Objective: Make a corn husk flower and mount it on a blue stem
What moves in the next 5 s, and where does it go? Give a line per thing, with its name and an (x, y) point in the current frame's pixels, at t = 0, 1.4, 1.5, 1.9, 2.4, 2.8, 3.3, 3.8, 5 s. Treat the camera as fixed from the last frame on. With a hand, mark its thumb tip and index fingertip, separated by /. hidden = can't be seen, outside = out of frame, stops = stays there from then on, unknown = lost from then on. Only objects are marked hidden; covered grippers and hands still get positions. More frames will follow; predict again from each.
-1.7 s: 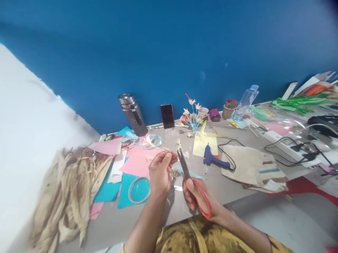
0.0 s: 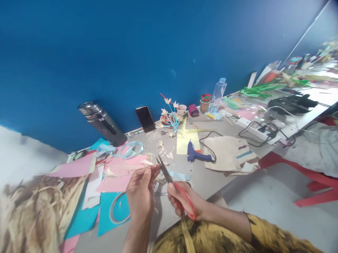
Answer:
red-handled scissors: (173, 186) (173, 188) (173, 188) (174, 186) (176, 187) (177, 185) (211, 149) (217, 135) (215, 136)
corn husk flower on thin stem: hidden hidden hidden hidden hidden hidden (121, 146) hidden (164, 155)
left hand: (151, 168)/(150, 170) (151, 169)/(150, 173) (151, 169)/(150, 173) (151, 169)/(149, 173) (151, 168)/(150, 172) (151, 167)/(152, 170) (144, 164)/(144, 166) (153, 156)/(154, 156) (160, 165)/(166, 164)
right hand: (169, 182)/(171, 199) (169, 184)/(173, 200) (169, 183)/(173, 200) (169, 183)/(172, 198) (170, 183)/(179, 202) (166, 195)/(180, 201) (206, 152)/(212, 152) (220, 138)/(223, 138) (166, 158)/(165, 164)

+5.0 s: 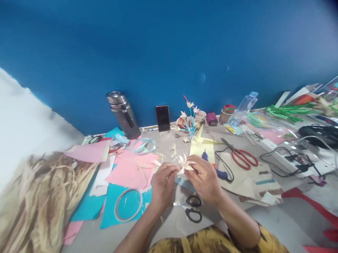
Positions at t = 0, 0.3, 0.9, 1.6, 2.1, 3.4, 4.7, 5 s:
corn husk flower on thin stem: (183, 163) (188, 179) (170, 162) (150, 142) (156, 147) (136, 137) (162, 141) (166, 143)
small corn husk blossom: (173, 148) (173, 148) (173, 148) (174, 139) (175, 143) (171, 147) hidden hidden
left hand: (176, 171)/(182, 173) (174, 169)/(178, 168) (165, 161)/(163, 163) (165, 163)/(164, 164) (169, 165)/(167, 165) (157, 159)/(155, 159) (171, 166)/(168, 167) (172, 169)/(172, 168)
right hand: (186, 167)/(184, 174) (185, 174)/(179, 164) (192, 173)/(192, 181) (176, 148)/(176, 151) (172, 157)/(173, 158) (200, 162)/(199, 169) (194, 157)/(192, 158) (201, 160)/(201, 165)

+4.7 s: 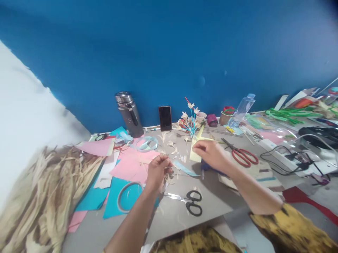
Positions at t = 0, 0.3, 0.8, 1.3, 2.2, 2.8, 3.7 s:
corn husk flower on thin stem: (164, 138) (167, 140) (171, 147) stops
left hand: (172, 159)/(169, 161) (173, 163)/(173, 163) (165, 129)/(154, 123) (170, 119)/(157, 117) (169, 120)/(154, 118) (161, 127)/(158, 131) (162, 123)/(158, 127)
right hand: (194, 152)/(192, 153) (201, 155)/(201, 160) (204, 142)/(204, 146) (202, 148)/(201, 152) (203, 150)/(202, 155) (205, 141)/(206, 148) (225, 132)/(222, 142)

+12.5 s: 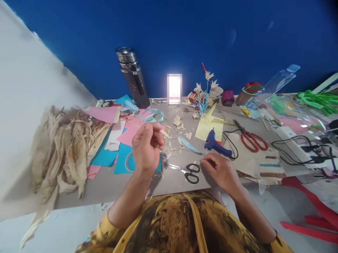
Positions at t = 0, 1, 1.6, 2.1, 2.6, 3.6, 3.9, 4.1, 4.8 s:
light blue ribbon strip: (189, 145) (189, 145) (189, 144) (193, 152) (180, 154) (184, 161) (185, 163) (186, 165) (192, 164)
left hand: (150, 124)/(160, 131) (147, 109)/(156, 117) (159, 167)/(161, 168) (189, 160)/(190, 160) (181, 150)/(179, 153) (185, 158)/(184, 158) unknown
right hand: (202, 160)/(203, 165) (165, 179)/(164, 182) (203, 153)/(202, 151) (198, 157)/(199, 163) (190, 169)/(191, 173) (190, 166)/(189, 168) (190, 167)/(189, 169) (190, 166)/(190, 168) (193, 168)/(197, 175)

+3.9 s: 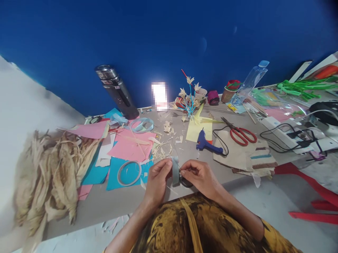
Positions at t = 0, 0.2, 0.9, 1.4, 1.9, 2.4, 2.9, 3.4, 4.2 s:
light blue ribbon strip: (176, 169) (176, 170) (182, 169) (183, 169) (184, 168) (183, 169) (178, 168) (161, 166) (152, 164)
thin stem stick: hidden hidden hidden hidden hidden hidden hidden (184, 131) (132, 142)
right hand: (181, 172)/(181, 174) (179, 172)/(181, 173) (183, 173)/(189, 179) (183, 172)/(189, 179) (183, 171)/(191, 179) (183, 173)/(190, 179) (182, 174)/(183, 173) (188, 142)/(186, 141) (177, 146)/(176, 148)

